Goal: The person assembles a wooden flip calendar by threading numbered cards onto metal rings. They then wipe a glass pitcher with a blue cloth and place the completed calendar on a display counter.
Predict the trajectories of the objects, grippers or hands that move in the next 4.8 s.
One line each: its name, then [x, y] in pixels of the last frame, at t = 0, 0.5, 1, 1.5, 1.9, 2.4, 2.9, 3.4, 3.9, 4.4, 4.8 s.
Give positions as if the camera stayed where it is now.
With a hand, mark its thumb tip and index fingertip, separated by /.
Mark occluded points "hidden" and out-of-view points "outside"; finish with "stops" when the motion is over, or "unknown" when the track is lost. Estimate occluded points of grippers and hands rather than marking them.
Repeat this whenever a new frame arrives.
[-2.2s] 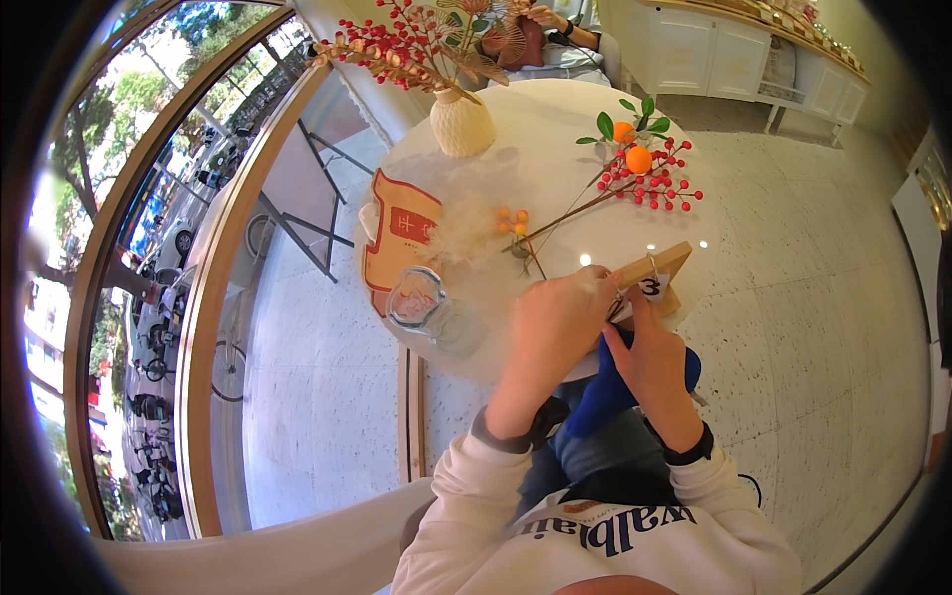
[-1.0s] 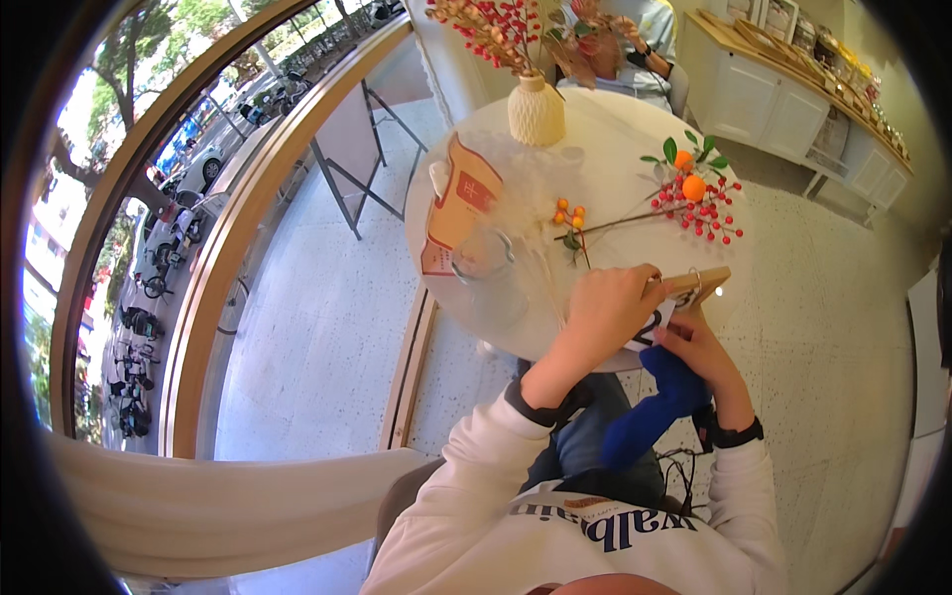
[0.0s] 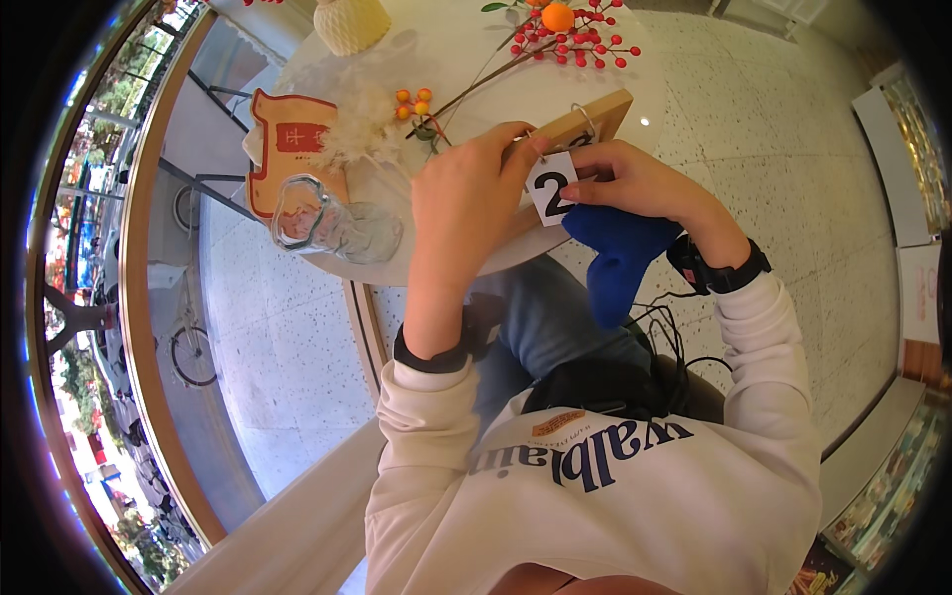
wooden flip calendar: [547, 164] [557, 157] [568, 157] [559, 165] [567, 156] [569, 159] [558, 168] [558, 168] [557, 168] [563, 164] [479, 197]
blue cloth: [619, 253] [610, 245] [588, 245] [586, 249] [589, 249] [589, 247] [583, 250] [596, 249] [648, 259] [658, 214] [669, 228]
left hand: [538, 140]/[523, 139] [555, 149]/[529, 149] [565, 160]/[526, 158] [559, 159]/[533, 133] [548, 142]/[527, 126] [561, 172]/[533, 139] [551, 177]/[529, 137] [550, 177]/[527, 124] [540, 165]/[526, 123] [558, 172]/[559, 107] [605, 171]/[595, 114]
right hand: [563, 197]/[558, 190] [573, 186]/[573, 161] [564, 179]/[565, 175] [557, 186]/[565, 186] [558, 193]/[568, 194] [558, 181]/[570, 179] [548, 184]/[568, 187] [564, 187]/[580, 177] [646, 179]/[647, 161] [617, 158]/[597, 104] [616, 145]/[596, 115]

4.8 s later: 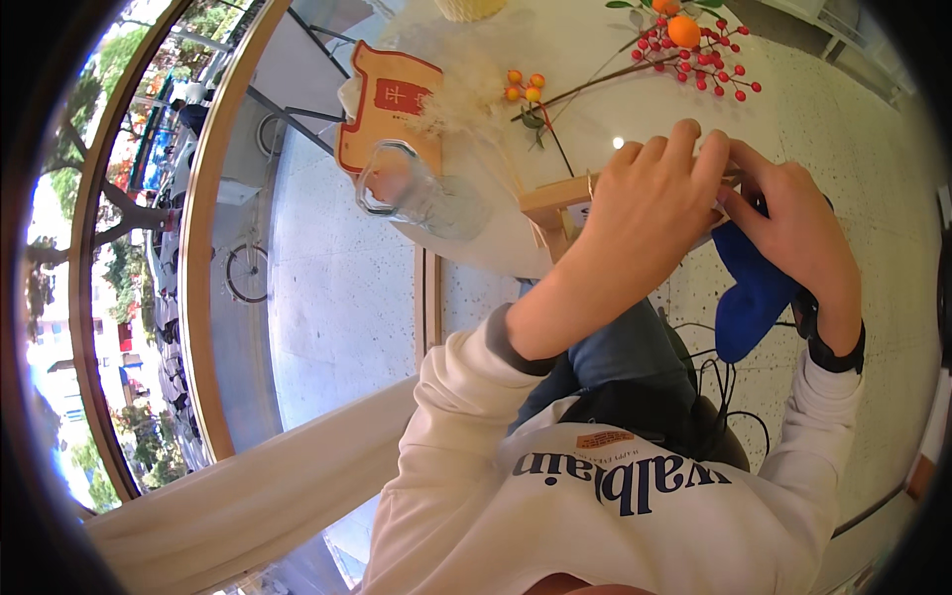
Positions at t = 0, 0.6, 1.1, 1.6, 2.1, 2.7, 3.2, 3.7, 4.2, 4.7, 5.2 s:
wooden flip calendar: [577, 208] [583, 211] [585, 209] [566, 210] [570, 213] [577, 205] [586, 205] [684, 180] [649, 206] stops
blue cloth: [753, 289] [739, 285] [718, 277] [705, 275] [701, 284] [714, 279] [729, 282] [734, 265] [725, 269] [721, 285] [711, 298]
left hand: [706, 210]/[711, 151] [709, 181]/[701, 164] [705, 164]/[684, 169] [680, 161]/[655, 187] [699, 152]/[676, 164] [699, 198]/[720, 156] [711, 203]/[708, 162] [673, 190]/[645, 65] [552, 228]/[548, 150] [603, 221]/[595, 172] [591, 224]/[571, 146]
right hand: [724, 187]/[710, 151] [733, 181]/[727, 124] [721, 204]/[738, 200] [708, 199]/[719, 192] [702, 205]/[709, 193] [714, 202]/[720, 190] [731, 208]/[746, 195] [734, 207]/[747, 198] [745, 209]/[754, 214] [749, 211]/[757, 219] [745, 226]/[753, 236]

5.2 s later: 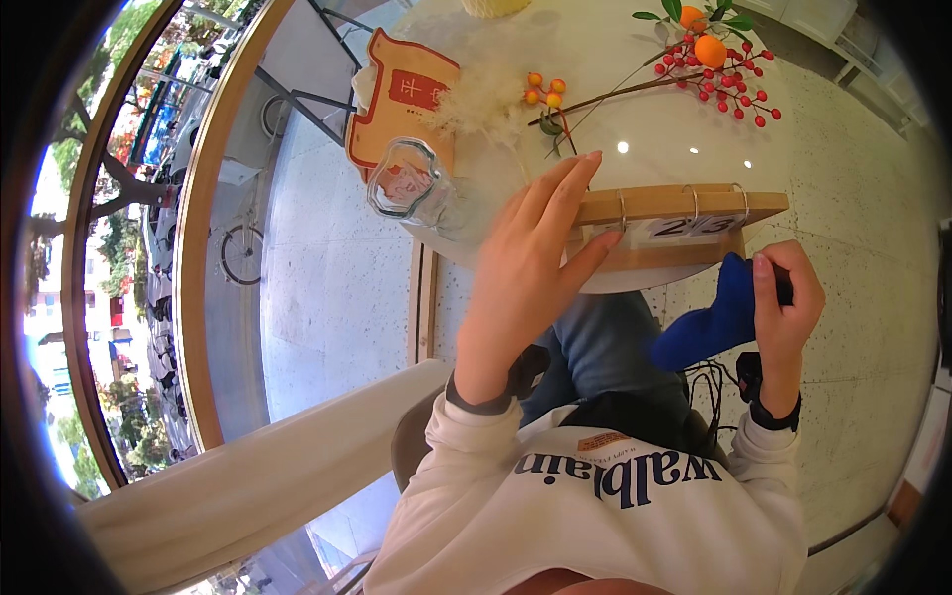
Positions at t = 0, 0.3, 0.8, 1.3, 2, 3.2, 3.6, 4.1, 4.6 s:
wooden flip calendar: [672, 229] [669, 229] [665, 230] [664, 229] [667, 254] [686, 422] [755, 272] [912, 223] hidden
blue cloth: [717, 320] [716, 323] [816, 200] [760, 195] [758, 188] stops
left hand: [607, 238]/[595, 160] [592, 237]/[566, 161] [595, 234]/[598, 191] [588, 240]/[571, 168] [578, 252]/[566, 211] [588, 419]/[606, 371] [660, 265]/[672, 185] [810, 137]/[802, 147] unknown
right hand: [756, 253]/[762, 263] [767, 267]/[771, 280] [840, 121]/[848, 127] [768, 176]/[751, 137] [765, 237]/[770, 213] [800, 440]/[798, 387] [841, 311]/[836, 286] unknown

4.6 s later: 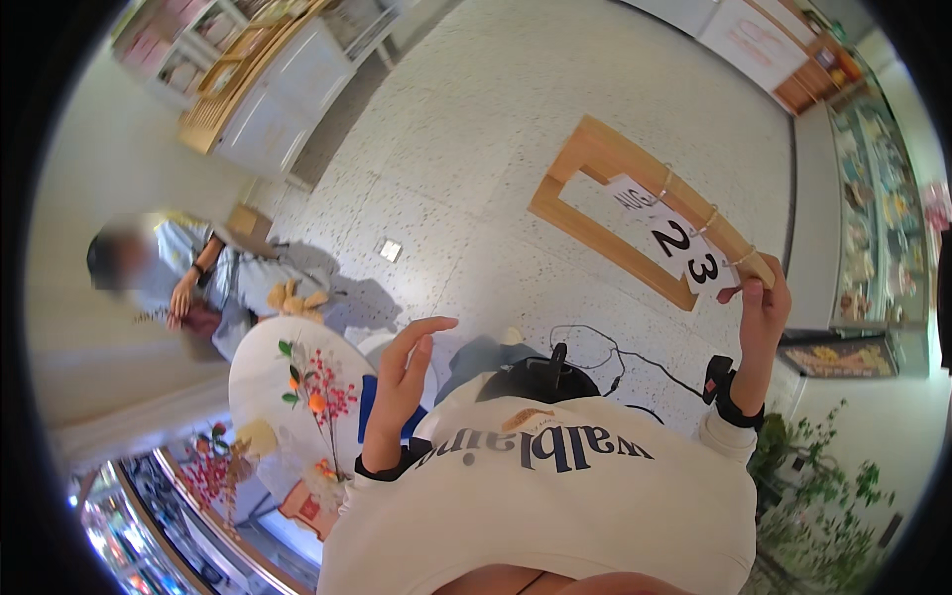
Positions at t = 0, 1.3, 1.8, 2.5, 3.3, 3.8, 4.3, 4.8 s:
wooden flip calendar: [654, 223] [908, 312] [939, 361] hidden [941, 347] stops
left hand: [422, 336]/[443, 324] [884, 223]/[889, 229] [913, 252]/[917, 258] [923, 272]/[923, 274] [927, 288]/[925, 286] [927, 290]/[925, 288] [926, 295]/[926, 292] [924, 301]/[925, 298]
right hand: [745, 273]/[732, 250] [926, 348]/[917, 352] unknown

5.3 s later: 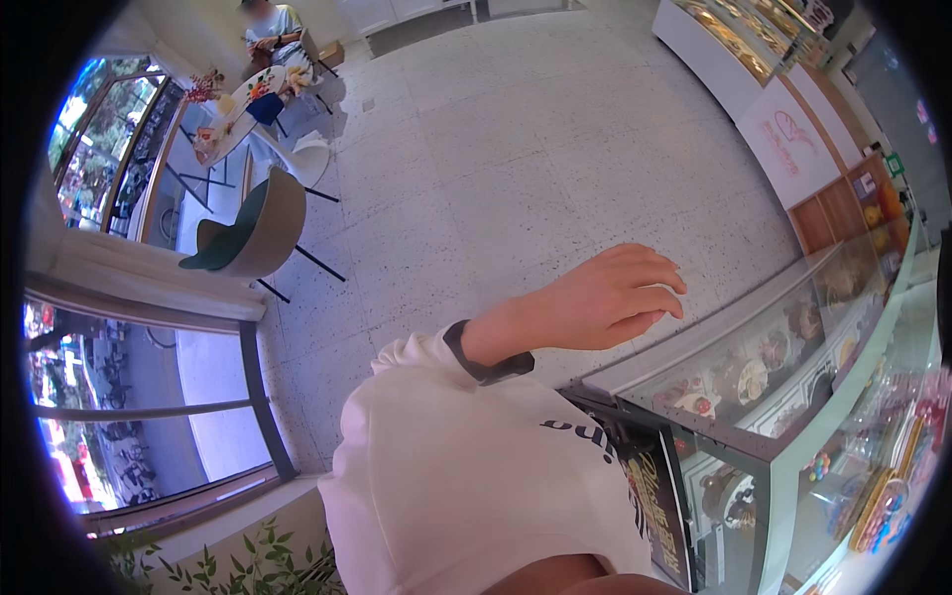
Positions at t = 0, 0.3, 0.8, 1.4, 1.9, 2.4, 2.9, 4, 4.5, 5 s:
blue cloth: [265, 109] [265, 109] [265, 109] [265, 109] [265, 109] [265, 109] [265, 109] [286, 105] [285, 106] [237, 116]
left hand: [653, 315]/[671, 315] [437, 168]/[446, 158] [289, 170]/[294, 161] [262, 168]/[263, 177] [251, 136]/[253, 143] [203, 127]/[201, 136] [186, 139]/[188, 140] [215, 147]/[201, 145] [226, 149]/[215, 148] [198, 154]/[203, 151]
right hand: outside/[830, 590] [842, 418]/[847, 419] [521, 36]/[531, 35] [289, 65]/[290, 61] [277, 68]/[281, 68] [278, 60]/[280, 60] [281, 80]/[282, 79] [281, 115]/[278, 108] [280, 115]/[279, 109] [232, 105]/[235, 101]

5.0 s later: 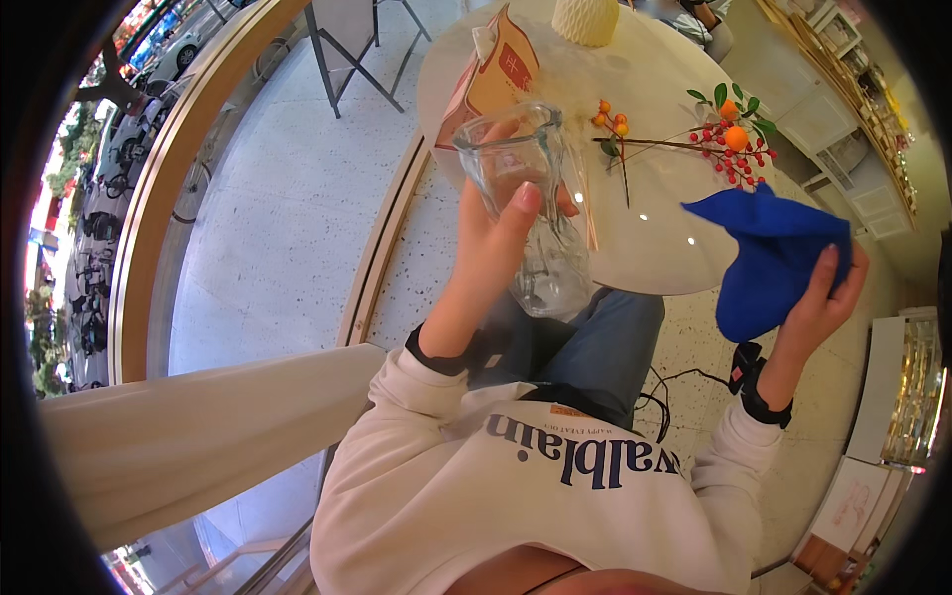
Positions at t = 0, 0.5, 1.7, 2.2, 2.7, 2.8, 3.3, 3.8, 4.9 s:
blue cloth: [776, 256] [570, 329] [616, 334] [577, 341] [569, 344] [568, 356] [584, 393] [567, 341] [630, 368]
clear glass pitcher: [528, 208] [519, 270] [581, 286] [546, 282] [522, 263] [521, 266] [517, 280] [520, 261] [482, 276]
left hand: [541, 188]/[515, 124] [526, 258]/[508, 185] [602, 285]/[583, 226] [561, 274]/[543, 225] [528, 252]/[520, 213] [520, 247]/[520, 206] [482, 250]/[526, 215] [509, 251]/[526, 200] [436, 312]/[454, 198]
right hand: [825, 245]/[826, 234] [568, 237]/[574, 213] [635, 243]/[632, 241] [585, 262]/[588, 253] [561, 267]/[567, 258] [559, 286]/[560, 273] [567, 348]/[567, 339] [556, 292]/[576, 280] [618, 338]/[632, 326]

